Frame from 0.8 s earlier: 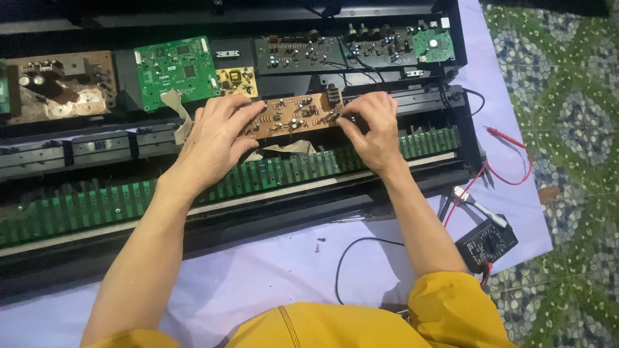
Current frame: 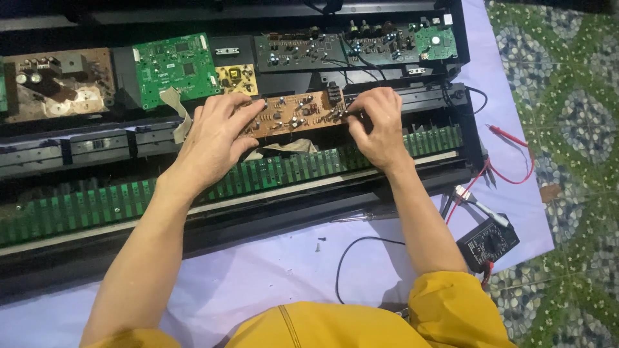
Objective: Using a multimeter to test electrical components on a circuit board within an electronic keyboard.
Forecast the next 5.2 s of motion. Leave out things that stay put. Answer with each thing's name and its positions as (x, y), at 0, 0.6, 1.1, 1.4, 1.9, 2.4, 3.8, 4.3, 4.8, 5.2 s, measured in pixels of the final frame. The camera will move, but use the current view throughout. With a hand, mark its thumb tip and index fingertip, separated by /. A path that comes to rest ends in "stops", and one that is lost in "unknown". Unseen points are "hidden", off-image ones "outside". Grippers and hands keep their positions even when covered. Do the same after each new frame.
left hand: (256, 145)/(261, 108) (256, 144)/(261, 108) (256, 145)/(262, 108) (255, 144)/(261, 108) (273, 134)/(266, 101) (342, 120)/(342, 112) (346, 113)/(342, 109) (345, 108)/(339, 105) (341, 106)/(334, 104) (335, 106)/(329, 105)

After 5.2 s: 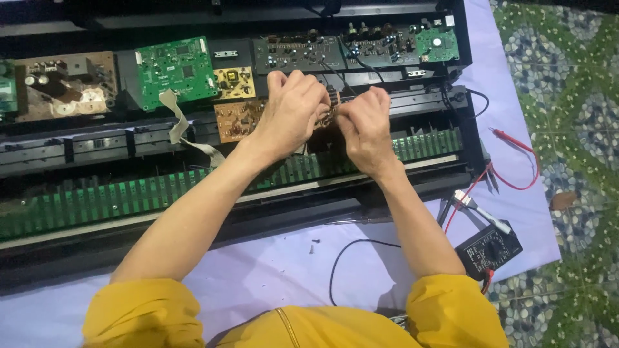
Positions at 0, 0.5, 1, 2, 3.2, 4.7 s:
left hand: (330, 108)/(324, 107) (328, 108)/(322, 106) (334, 116)/(328, 105) (295, 72)/(292, 75) (272, 89)/(276, 93) (268, 108)/(268, 109)
right hand: (337, 112)/(339, 117) (337, 109)/(339, 107) (338, 112)/(339, 115) (340, 109)/(340, 111) (294, 91)/(290, 90) (350, 55)/(342, 51)

